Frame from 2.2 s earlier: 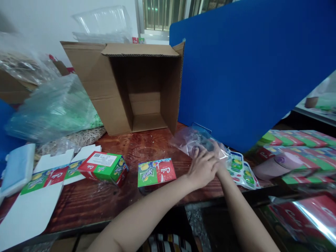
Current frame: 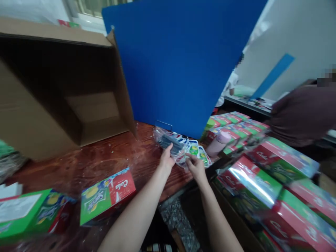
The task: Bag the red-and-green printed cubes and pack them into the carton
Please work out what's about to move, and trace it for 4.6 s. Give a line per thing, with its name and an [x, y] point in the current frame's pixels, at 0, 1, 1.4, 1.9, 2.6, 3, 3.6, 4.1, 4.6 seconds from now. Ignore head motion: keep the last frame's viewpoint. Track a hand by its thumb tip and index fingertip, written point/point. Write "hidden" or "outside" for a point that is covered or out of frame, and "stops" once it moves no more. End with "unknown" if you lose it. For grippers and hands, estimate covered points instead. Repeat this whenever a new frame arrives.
clear plastic bag with dark contents: [171, 143] [177, 144] [173, 140] [177, 138] [174, 139] [178, 138] [187, 141] [166, 131] [154, 128]
left hand: [173, 143]/[176, 143] [177, 143]/[180, 145] [177, 140]/[180, 142] [182, 143]/[184, 144] [177, 146]/[182, 146] [176, 149]/[180, 148] [176, 159]/[176, 154] [174, 169]/[175, 167] [173, 175]/[176, 175]
right hand: [187, 158]/[185, 154] [176, 150]/[176, 146] [175, 154]/[176, 139] [179, 145]/[183, 133] [177, 148]/[177, 135] [180, 147]/[181, 134] [192, 155]/[194, 137] [171, 140]/[170, 127] [158, 135]/[158, 124]

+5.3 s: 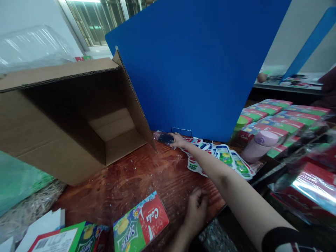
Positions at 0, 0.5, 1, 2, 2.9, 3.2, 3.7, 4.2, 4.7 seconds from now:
clear plastic bag with dark contents: [165, 138] [184, 142] [217, 149] [222, 149] [224, 149] [225, 152] [219, 146] [217, 144] [218, 144]
left hand: [206, 196]/[212, 197] [206, 197]/[212, 196] [207, 198]/[212, 198] [207, 200]/[213, 200] [208, 207]/[214, 204] outside outside outside outside
right hand: [171, 146]/[168, 134] [192, 152]/[188, 138] [222, 160]/[221, 144] [225, 155]/[228, 150] [237, 156]/[235, 149] [237, 163]/[230, 158] [223, 151]/[228, 148] [228, 153]/[222, 143] [227, 155]/[221, 145]

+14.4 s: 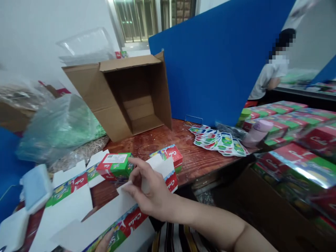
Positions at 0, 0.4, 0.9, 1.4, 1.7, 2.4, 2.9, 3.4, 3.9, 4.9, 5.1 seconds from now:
foldable printed box with white flaps: [121, 220] [164, 219] [190, 189] [190, 202] [195, 205] [204, 206] [210, 207] [209, 217] [209, 208] [206, 209] [206, 215]
right hand: [126, 187]/[125, 163] [177, 192]/[175, 198] [204, 188]/[198, 189] [214, 220]/[212, 224] [215, 205]/[215, 205] [209, 213]/[205, 204] [220, 209]/[219, 203] [221, 222]/[226, 217] [219, 211]/[220, 196] [210, 205]/[214, 189] [210, 214]/[211, 202]

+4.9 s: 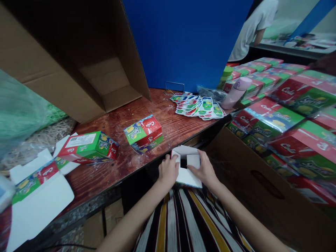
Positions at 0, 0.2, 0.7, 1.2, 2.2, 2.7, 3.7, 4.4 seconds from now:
red-and-green box with white label: [88, 148] [88, 148] [88, 148] [88, 148] [88, 148] [88, 148] [88, 148] [98, 145]
foldable printed box with white flaps: [187, 168] [186, 173] [185, 173] [185, 173] [170, 158] [1, 243] outside outside
left hand: [176, 164]/[177, 158] [175, 166]/[175, 158] [170, 161]/[170, 158] [170, 161]/[170, 159] [176, 174]/[169, 142] outside [71, 160]/[58, 140] [97, 151]/[81, 132]
right hand: [190, 164]/[194, 151] [190, 171]/[190, 162] [184, 166]/[182, 152] [184, 166]/[181, 153] unknown

